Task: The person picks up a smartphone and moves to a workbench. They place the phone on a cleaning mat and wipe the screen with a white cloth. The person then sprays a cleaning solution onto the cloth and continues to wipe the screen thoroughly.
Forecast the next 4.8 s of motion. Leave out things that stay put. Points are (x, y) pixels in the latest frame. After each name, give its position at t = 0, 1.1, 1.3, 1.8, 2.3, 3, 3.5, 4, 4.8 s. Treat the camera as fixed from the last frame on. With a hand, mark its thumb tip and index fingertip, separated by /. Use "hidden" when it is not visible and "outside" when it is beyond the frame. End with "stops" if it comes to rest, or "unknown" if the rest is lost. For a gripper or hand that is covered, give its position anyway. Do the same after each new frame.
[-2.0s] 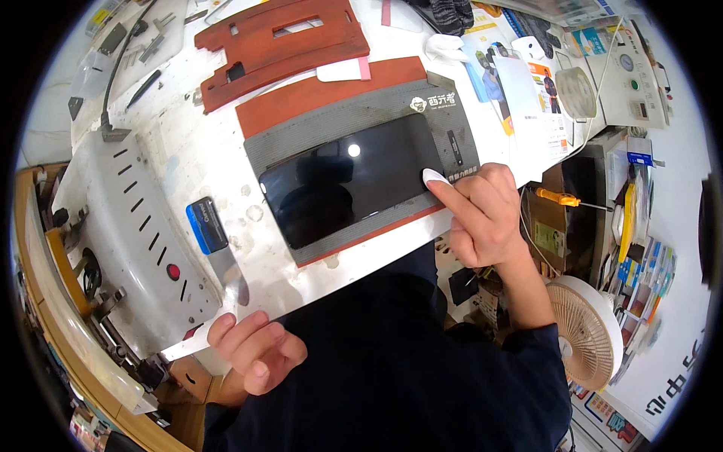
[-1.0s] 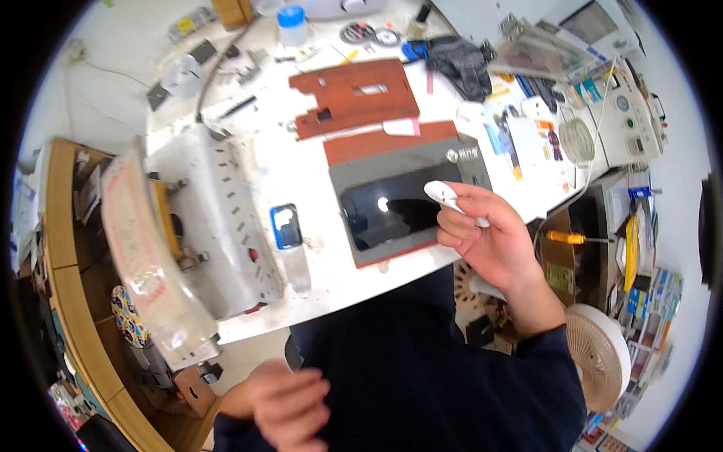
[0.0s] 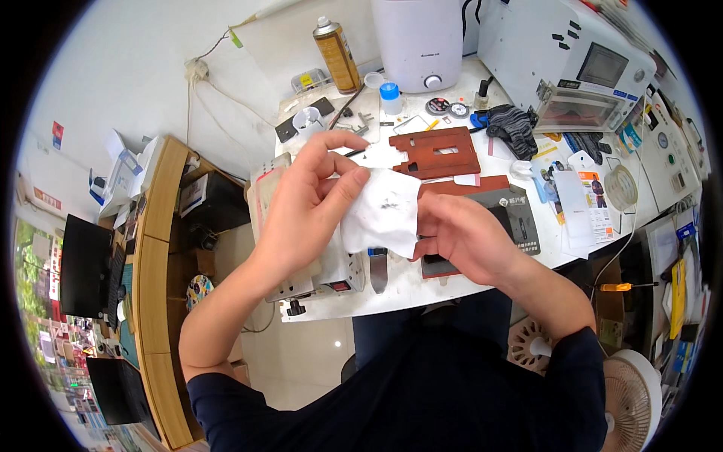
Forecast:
white cleaning cloth: (381, 209) (336, 21) (337, 20) (336, 16) (531, 135) (507, 208) (509, 226) (512, 227) (497, 239)
left hand: (363, 175)/(363, 169) (330, 43)/(319, 21) (335, 43)/(327, 20) (335, 38)/(327, 12) (373, 77)/(383, 64) (429, 98)/(426, 94) (440, 77)/(458, 73) (274, 323)/(273, 321) (363, 351)/(371, 350)
right hand: (423, 200)/(402, 217) (337, 21)/(338, 19) (338, 21)/(334, 21) (338, 16)/(334, 20) (544, 157)/(530, 140) (526, 222)/(514, 211) (528, 240)/(514, 230) (524, 253)/(513, 231) (471, 278)/(500, 247)

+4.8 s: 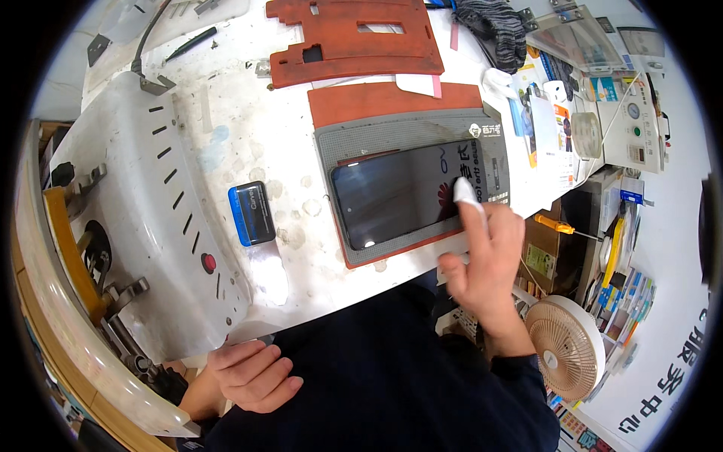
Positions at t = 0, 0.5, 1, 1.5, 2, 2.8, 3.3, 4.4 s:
white cleaning cloth: (465, 192) (470, 201) (358, 267) (258, 313) (507, 165) (493, 163) (456, 168) (456, 242)
left hand: (286, 375)/(298, 379) (282, 377)/(297, 378) (279, 375)/(294, 374) (281, 365)/(292, 363) (285, 362)/(293, 359) (269, 369)/(276, 372) (278, 369)/(284, 367) (249, 333)/(272, 334)
right hand: (427, 257)/(463, 198) (441, 278)/(464, 210) (345, 350)/(354, 278) (289, 376)/(277, 325) (505, 215)/(506, 174) (493, 224)/(489, 173) (436, 253)/(459, 183) (463, 255)/(469, 253)

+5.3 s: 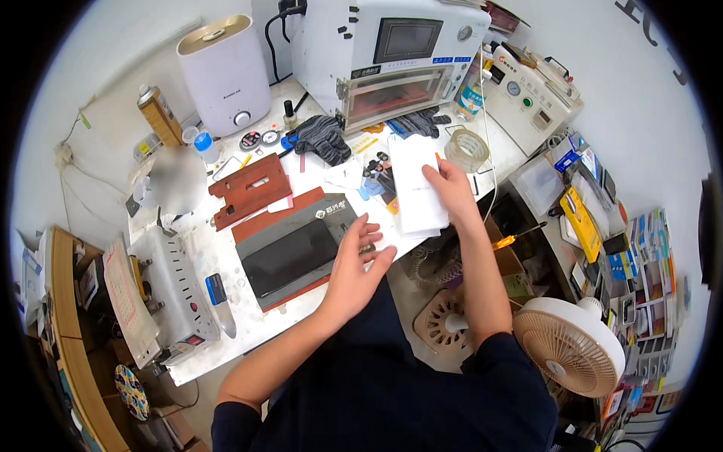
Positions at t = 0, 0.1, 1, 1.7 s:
white screen protector sleeve: (417, 183) (404, 190) (416, 173) (416, 173)
clear glass screen protector: (417, 183) (404, 190) (453, 151) (221, 15)
left hand: (389, 248)/(376, 221) (394, 230)/(384, 213) (413, 175)/(420, 179) (262, 307)/(245, 288)
right hand: (422, 171)/(418, 168) (418, 179)/(412, 171) (486, 141)/(481, 124) (235, 31)/(248, 7)

